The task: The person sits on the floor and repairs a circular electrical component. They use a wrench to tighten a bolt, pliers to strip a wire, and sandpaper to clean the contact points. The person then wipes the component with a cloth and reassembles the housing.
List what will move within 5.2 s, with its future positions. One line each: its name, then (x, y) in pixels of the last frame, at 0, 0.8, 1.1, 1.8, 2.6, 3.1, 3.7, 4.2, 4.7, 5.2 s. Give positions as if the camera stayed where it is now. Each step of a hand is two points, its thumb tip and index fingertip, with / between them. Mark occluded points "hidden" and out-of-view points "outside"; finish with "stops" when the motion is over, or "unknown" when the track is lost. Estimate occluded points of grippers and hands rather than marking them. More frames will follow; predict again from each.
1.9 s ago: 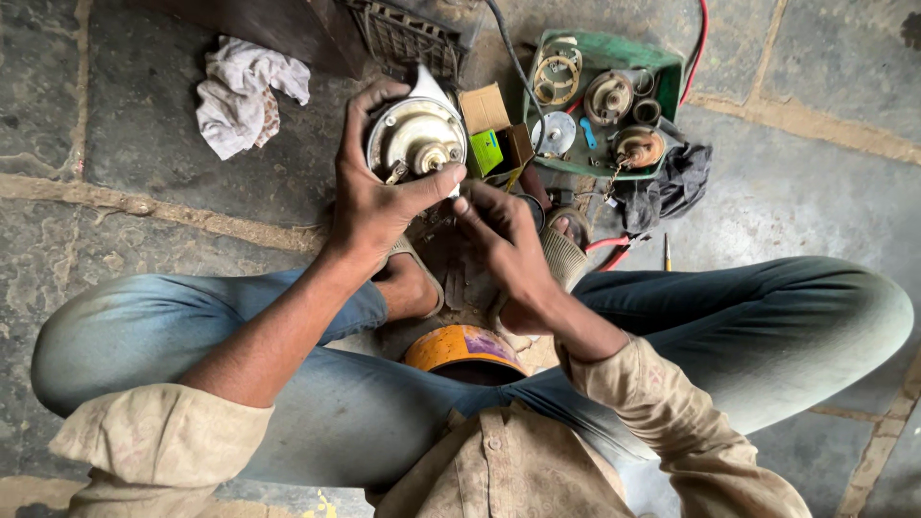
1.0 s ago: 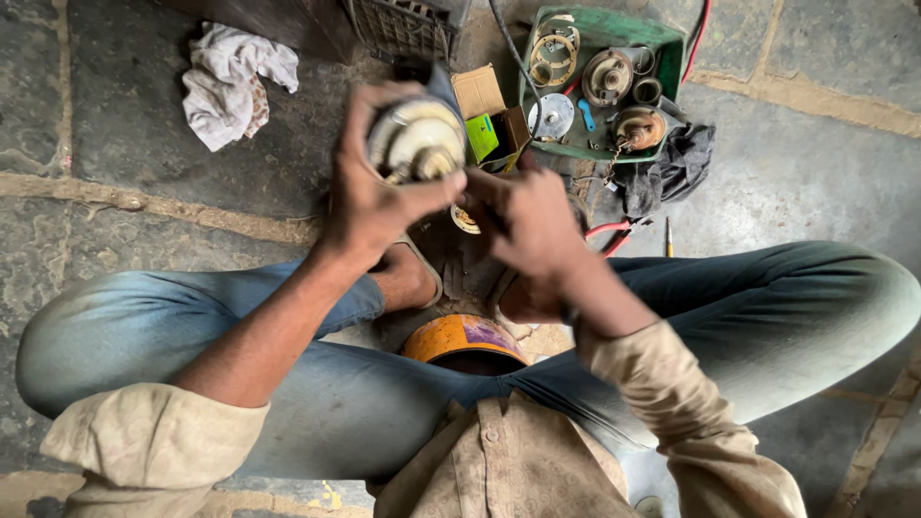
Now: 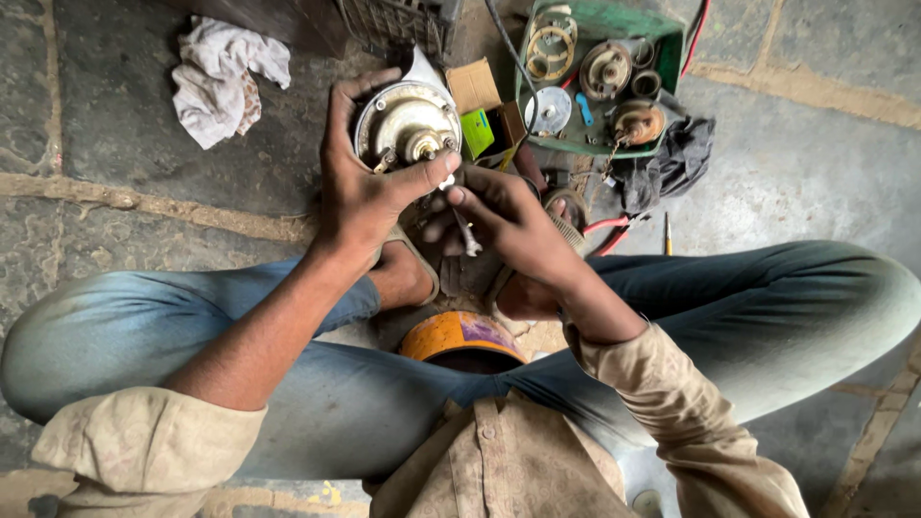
round metal and black horn: (407, 127) (405, 131) (418, 142) (420, 164) (410, 170) (406, 163) stops
small steel open-end wrench: (460, 219) (444, 230) (536, 119) (484, 172) (479, 182) (469, 207) (471, 221) (476, 184) (455, 213) (460, 226)
left hand: (450, 162)/(395, 81) (449, 162)/(390, 85) (456, 182)/(417, 99) (437, 190)/(423, 90) (430, 204)/(441, 122) (423, 189)/(433, 118) (416, 186)/(430, 125) (421, 191)/(432, 132) (418, 198)/(415, 136) (416, 184)/(420, 130)
right hand: (456, 194)/(436, 197) (446, 199)/(428, 199) (526, 126)/(519, 132) (473, 181)/(477, 190) (484, 203)/(490, 180) (456, 197)/(453, 184) (462, 216)/(460, 211) (493, 201)/(481, 170) (476, 220)/(463, 185) (450, 216)/(457, 189)

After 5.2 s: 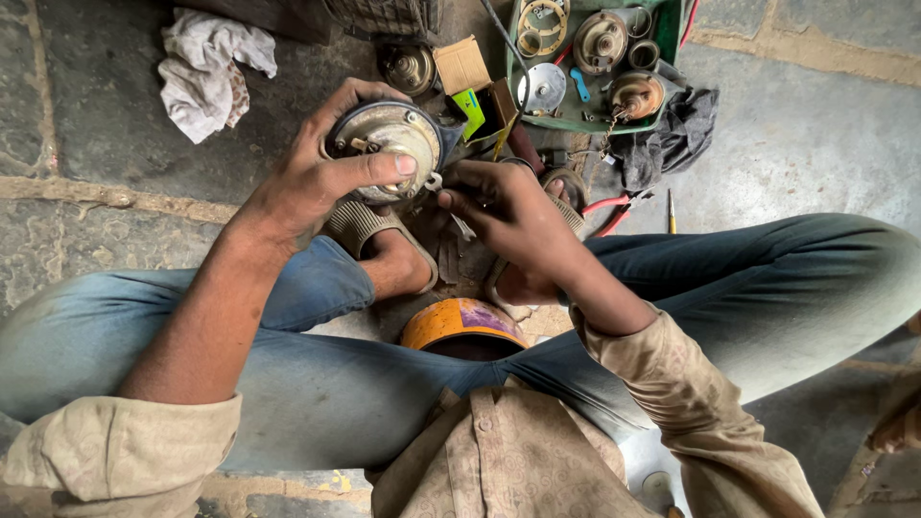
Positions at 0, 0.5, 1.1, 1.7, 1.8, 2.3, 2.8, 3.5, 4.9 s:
round metal and black horn: (384, 151) (391, 153) (379, 149) (380, 169) (385, 177) (376, 171) (377, 169) (375, 169) (406, 182)
small steel open-end wrench: (452, 210) (502, 123) (453, 172) (441, 187) (442, 198) (441, 193) (446, 218) (453, 193) hidden
left hand: (400, 167)/(404, 111) (399, 189)/(423, 108) (369, 134)/(403, 133) (383, 157)/(419, 159) (392, 166)/(421, 172) (383, 166)/(411, 166) (380, 162)/(415, 164) (379, 162)/(412, 135) (435, 207)/(432, 168)
right hand: (440, 200)/(447, 173) (487, 142)/(492, 132) (449, 175)/(451, 190) (449, 213)/(445, 197) (465, 218)/(464, 199) (427, 207)/(440, 202) (422, 200)/(427, 193) (441, 198)/(442, 180) (481, 191)/(475, 173)

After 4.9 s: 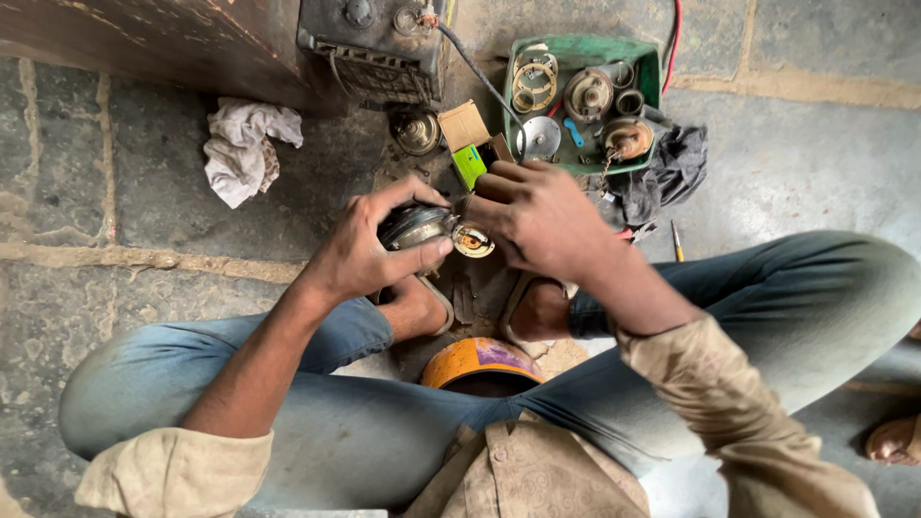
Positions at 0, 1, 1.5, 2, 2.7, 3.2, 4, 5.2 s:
small steel open-end wrench: hidden (467, 203) hidden hidden hidden (467, 210) (463, 229) hidden
left hand: (446, 250)/(442, 215) (456, 235)/(443, 189) (463, 240)/(449, 201) (459, 246)/(445, 204) (461, 245)/(446, 205) (461, 239)/(444, 197) (457, 242)/(441, 206) (417, 197)/(419, 181)

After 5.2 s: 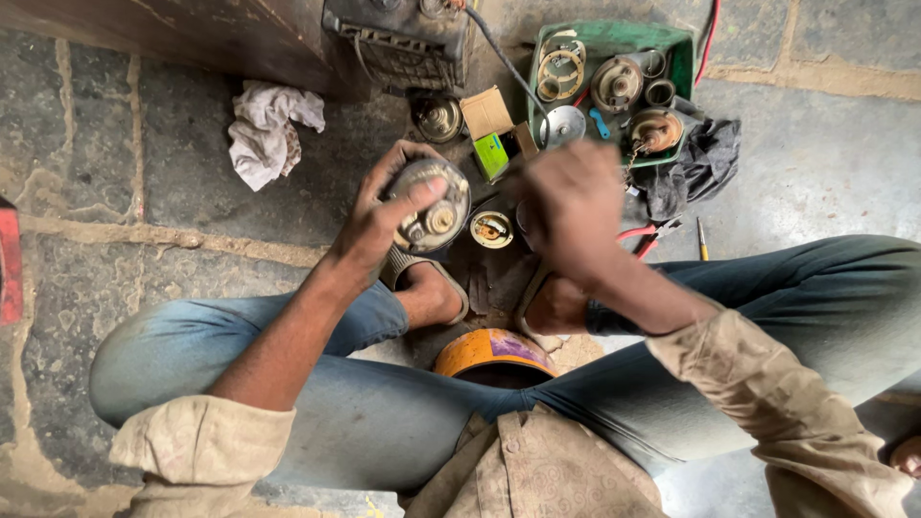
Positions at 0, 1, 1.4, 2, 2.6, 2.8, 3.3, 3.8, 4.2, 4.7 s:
round metal and black horn: (427, 204) (420, 175) (439, 177) (418, 186) (400, 185) (408, 192) (409, 185) (404, 158) (399, 162) (404, 168)
small steel open-end wrench: hidden (478, 195) (468, 268) (459, 285) (476, 248) (468, 277) (469, 229) (486, 188) (479, 191) (474, 193)
left hand: (435, 185)/(438, 169) (452, 189)/(420, 126) (479, 198)/(418, 122) (488, 218)/(414, 172) (467, 197)/(396, 185) (467, 199)/(408, 192) (468, 198)/(396, 168) (424, 181)/(376, 120) (422, 173)/(373, 121) (428, 166)/(386, 127)
right hand: (501, 222)/(494, 204) (481, 201)/(473, 209) (470, 234)/(450, 250) (465, 250)/(442, 271) (477, 231)/(461, 247) (468, 250)/(451, 270) (474, 222)/(465, 242) (445, 206)/(450, 201) (441, 207)/(441, 200) (442, 210)/(438, 213)

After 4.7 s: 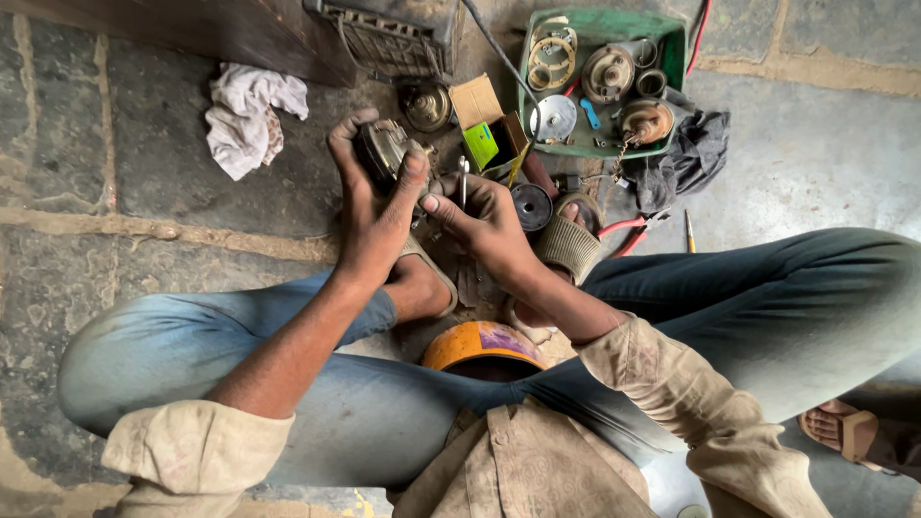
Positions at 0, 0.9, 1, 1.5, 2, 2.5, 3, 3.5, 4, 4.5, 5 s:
round metal and black horn: (391, 158) (402, 200) (401, 202) (398, 207) (395, 209) (400, 216) (405, 223) (402, 206) (407, 202) (394, 212) (399, 225)
small steel open-end wrench: (463, 184) (463, 184) (462, 186) (457, 194) (457, 195) (474, 179) (475, 188) (473, 180) (474, 199) (475, 238) (477, 216)
left hand: (417, 157)/(372, 116) (370, 126)/(420, 157) (373, 126)/(423, 162) (377, 129)/(424, 163) (372, 130)/(420, 165) (381, 137)/(433, 189) (398, 163)/(427, 197) (394, 155)/(417, 179) (394, 176)/(432, 149) (386, 201)/(430, 162) (394, 208)/(441, 185)
right hand: (430, 202)/(427, 204) (439, 211)/(436, 198) (439, 213)/(434, 202) (436, 222)/(434, 210) (434, 225)/(432, 211) (449, 199)/(444, 192) (453, 217)/(450, 200) (458, 195)/(448, 195) (473, 204)/(456, 197) (460, 224)/(454, 247) (478, 216)/(485, 235)

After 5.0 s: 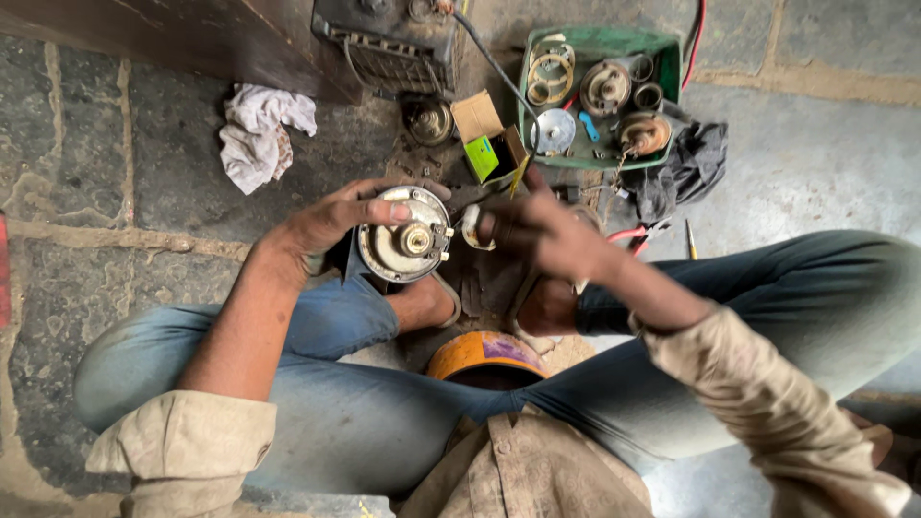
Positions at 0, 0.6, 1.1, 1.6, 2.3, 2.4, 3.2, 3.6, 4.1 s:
round metal and black horn: (401, 235) (406, 234) (414, 244) (421, 244) (421, 247) (422, 246) (443, 215) (435, 191) (423, 198)
small steel open-end wrench: (478, 226) (488, 229) (492, 235) (490, 235) (489, 233) (490, 232) (499, 199) (497, 194) (481, 215)
left hand: (397, 217)/(443, 196) (403, 197)/(438, 208) (413, 195)/(444, 226) (419, 192)/(452, 229) (419, 197)/(444, 231) (421, 197)/(446, 229) (416, 289)/(435, 172) (397, 196)/(428, 180) (418, 199)/(439, 192)
right hand: (479, 225)/(486, 244) (469, 245)/(463, 224) (471, 265)/(471, 226) (469, 261)/(464, 237) (467, 258)/(462, 245) (468, 252)/(461, 245) (493, 210)/(475, 195) (501, 187)/(494, 199) (478, 222)/(468, 212)

